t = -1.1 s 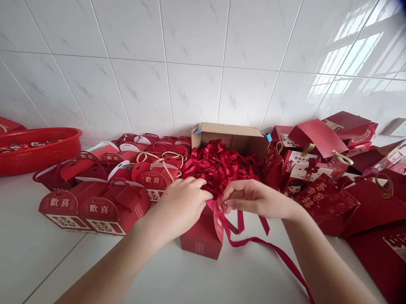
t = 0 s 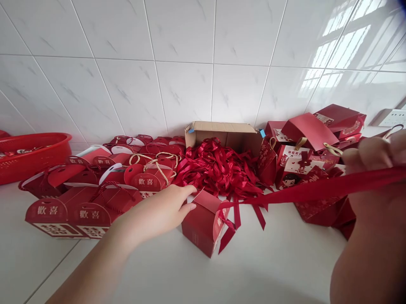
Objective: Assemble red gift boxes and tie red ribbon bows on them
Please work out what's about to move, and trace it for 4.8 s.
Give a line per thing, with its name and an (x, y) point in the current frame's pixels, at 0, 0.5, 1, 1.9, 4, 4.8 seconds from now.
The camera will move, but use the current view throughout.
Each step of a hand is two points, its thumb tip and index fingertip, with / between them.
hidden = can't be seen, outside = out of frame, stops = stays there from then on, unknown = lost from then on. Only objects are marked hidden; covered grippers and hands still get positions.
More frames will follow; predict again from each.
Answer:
red satin ribbon: hidden (232, 216) (228, 214) (223, 214) (207, 202) (205, 202)
left hand: (195, 205)/(192, 209) (191, 196)/(196, 194) (189, 195)/(197, 191) (198, 195)/(193, 206) (172, 196)/(150, 209) (161, 167)/(173, 175)

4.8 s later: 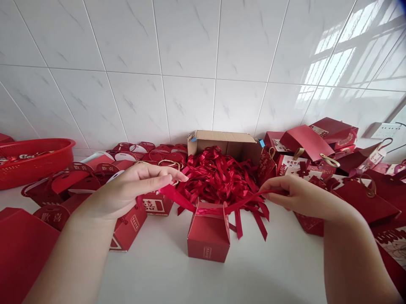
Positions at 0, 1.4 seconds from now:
left hand: (172, 176)/(181, 183) (191, 179)/(197, 175)
right hand: (263, 197)/(267, 203) (256, 166)/(258, 145)

